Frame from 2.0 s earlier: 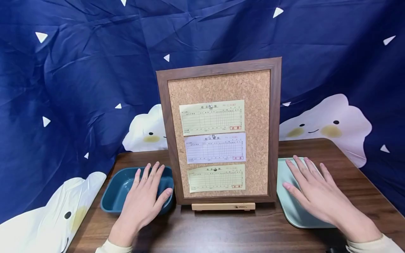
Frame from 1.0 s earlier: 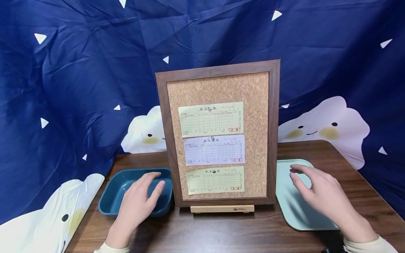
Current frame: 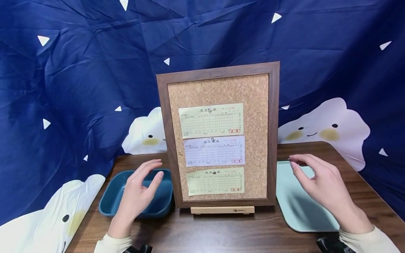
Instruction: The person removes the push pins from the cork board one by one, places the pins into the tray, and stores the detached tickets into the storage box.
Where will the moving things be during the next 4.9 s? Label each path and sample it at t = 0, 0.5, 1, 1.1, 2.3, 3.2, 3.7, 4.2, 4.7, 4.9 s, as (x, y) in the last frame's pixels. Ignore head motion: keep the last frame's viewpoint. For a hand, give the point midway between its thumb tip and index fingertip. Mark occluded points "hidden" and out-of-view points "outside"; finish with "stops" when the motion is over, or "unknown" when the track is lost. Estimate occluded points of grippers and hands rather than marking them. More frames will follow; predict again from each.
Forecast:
left hand: (167, 168) (170, 162) (168, 156) (169, 156) (172, 147) (177, 140) (178, 134) (177, 129) (179, 126) (179, 126)
right hand: (297, 161) (296, 156) (294, 153) (293, 152) (279, 139) (273, 134) (271, 130) (267, 126) (261, 122) (258, 122)

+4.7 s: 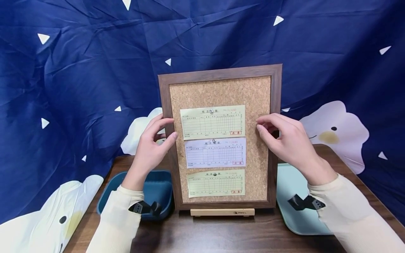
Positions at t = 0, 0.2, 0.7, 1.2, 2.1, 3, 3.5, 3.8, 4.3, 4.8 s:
left hand: (180, 127) (180, 127) (183, 124) (184, 122) (189, 118) (191, 121) (192, 124) (190, 123) stops
right hand: (263, 124) (260, 124) (255, 121) (247, 120) (233, 117) (222, 114) (221, 114) (219, 114) (217, 113) (216, 113)

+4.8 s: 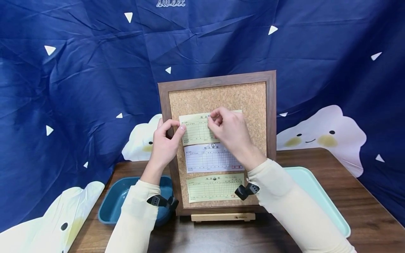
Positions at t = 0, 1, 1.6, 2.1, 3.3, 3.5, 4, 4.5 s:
pale yellow paper ticket: (210, 128) (210, 128) (211, 128) (211, 128) (209, 127) (208, 128) (205, 129) (201, 129)
small clear push pin: (209, 117) (210, 118) (210, 118) (211, 118) (215, 120) (218, 121) (225, 122) (231, 122)
left hand: (189, 127) (189, 127) (189, 126) (190, 127) (187, 127) (185, 129) (183, 129) (179, 128)
right hand: (215, 118) (216, 119) (216, 119) (217, 120) (222, 122) (225, 123) (232, 124) (237, 123)

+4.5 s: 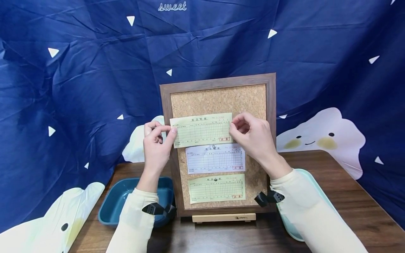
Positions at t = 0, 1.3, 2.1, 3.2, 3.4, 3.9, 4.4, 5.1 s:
pale yellow paper ticket: (202, 130) (191, 126) (185, 128) (177, 127) (176, 127) (173, 128) (170, 130) (165, 132)
small clear push pin: (232, 124) (245, 125) (250, 125) (261, 124) (262, 124) (268, 125) (273, 127) (278, 130)
left hand: (180, 130) (167, 128) (162, 127) (153, 128) (152, 128) (149, 129) (146, 131) (143, 133)
right hand: (238, 125) (252, 121) (256, 122) (267, 120) (268, 120) (274, 120) (280, 123) (286, 126)

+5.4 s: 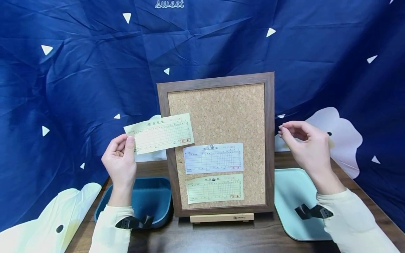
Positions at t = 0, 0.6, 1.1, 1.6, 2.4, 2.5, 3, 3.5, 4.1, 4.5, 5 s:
pale yellow paper ticket: (160, 134) (154, 138) (150, 140) (144, 142) (135, 149) (134, 151) (130, 158) (128, 163) (130, 169) (132, 175) (135, 181)
small clear push pin: (280, 131) (285, 136) (288, 141) (290, 143) (290, 151) (290, 152) (289, 155) (290, 158) (291, 162) (292, 165) (292, 168)
left hand: (137, 135) (131, 139) (128, 141) (122, 143) (113, 151) (112, 152) (109, 159) (107, 164) (108, 171) (111, 174) (114, 180)
right hand: (287, 127) (291, 132) (294, 137) (297, 141) (298, 149) (297, 149) (295, 152) (296, 156) (298, 162) (299, 165) (298, 169)

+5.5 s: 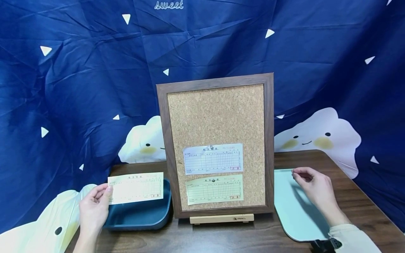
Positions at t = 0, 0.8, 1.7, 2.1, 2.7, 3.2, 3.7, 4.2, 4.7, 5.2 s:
pale yellow paper ticket: (135, 188) (138, 194) (136, 198) (136, 199) (135, 205) (142, 209) stops
small clear push pin: (293, 172) (293, 180) (292, 190) (292, 191) (293, 195) stops
left hand: (116, 184) (120, 189) (120, 193) (120, 193) (120, 195) (119, 193) (123, 190) (127, 188) (132, 187) (136, 186)
right hand: (298, 172) (298, 181) (297, 190) (299, 192) (299, 191) (299, 190) (301, 186) (301, 185) stops

